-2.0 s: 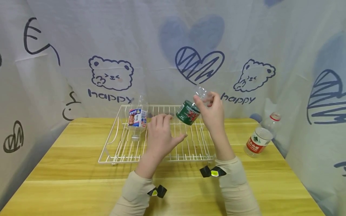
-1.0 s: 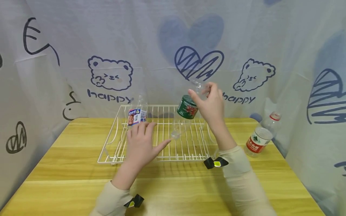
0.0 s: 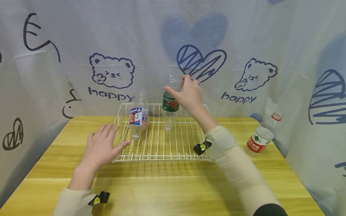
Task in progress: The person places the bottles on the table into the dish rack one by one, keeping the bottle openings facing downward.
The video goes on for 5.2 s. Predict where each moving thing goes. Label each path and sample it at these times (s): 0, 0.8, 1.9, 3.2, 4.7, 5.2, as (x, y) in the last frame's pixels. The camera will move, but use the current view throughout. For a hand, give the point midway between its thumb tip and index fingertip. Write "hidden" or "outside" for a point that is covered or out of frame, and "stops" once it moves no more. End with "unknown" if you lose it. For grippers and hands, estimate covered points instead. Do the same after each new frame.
clear plastic bottle with green label: (171, 103) (161, 112) stops
right hand: (172, 84) (161, 92) (163, 93) (161, 94) (200, 106) (226, 123)

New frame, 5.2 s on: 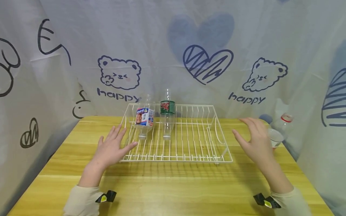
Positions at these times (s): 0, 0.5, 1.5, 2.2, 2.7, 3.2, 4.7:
clear plastic bottle with red and white label: (275, 136) (275, 136) (273, 137) (271, 135) (267, 133) (262, 132) (230, 129)
right hand: (233, 124) (257, 141) (262, 149) (256, 147) (258, 144) (262, 139) (245, 128)

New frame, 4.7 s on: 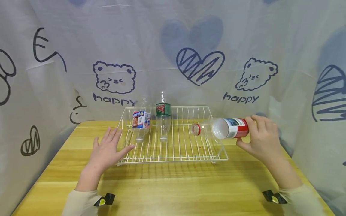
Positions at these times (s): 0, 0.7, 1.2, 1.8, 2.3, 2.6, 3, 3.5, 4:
clear plastic bottle with red and white label: (224, 128) (209, 128) (200, 132) (193, 135) (191, 134) (187, 130) (181, 124) (179, 121) (180, 117)
right hand: (238, 127) (226, 126) (218, 128) (213, 132) (212, 128) (213, 126) (215, 125) (207, 123) (196, 117)

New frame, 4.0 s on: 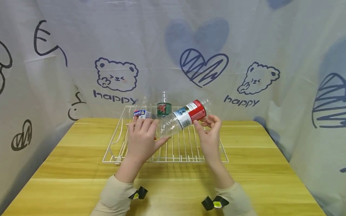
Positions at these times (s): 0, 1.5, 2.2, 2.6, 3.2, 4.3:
clear plastic bottle with red and white label: (183, 118) (201, 104) (204, 101) (203, 101) (197, 103) (195, 114)
left hand: (164, 128) (149, 120) (134, 123) (134, 125) unknown
right hand: (199, 118) (202, 102) (204, 96) (203, 95) (196, 95) (195, 103)

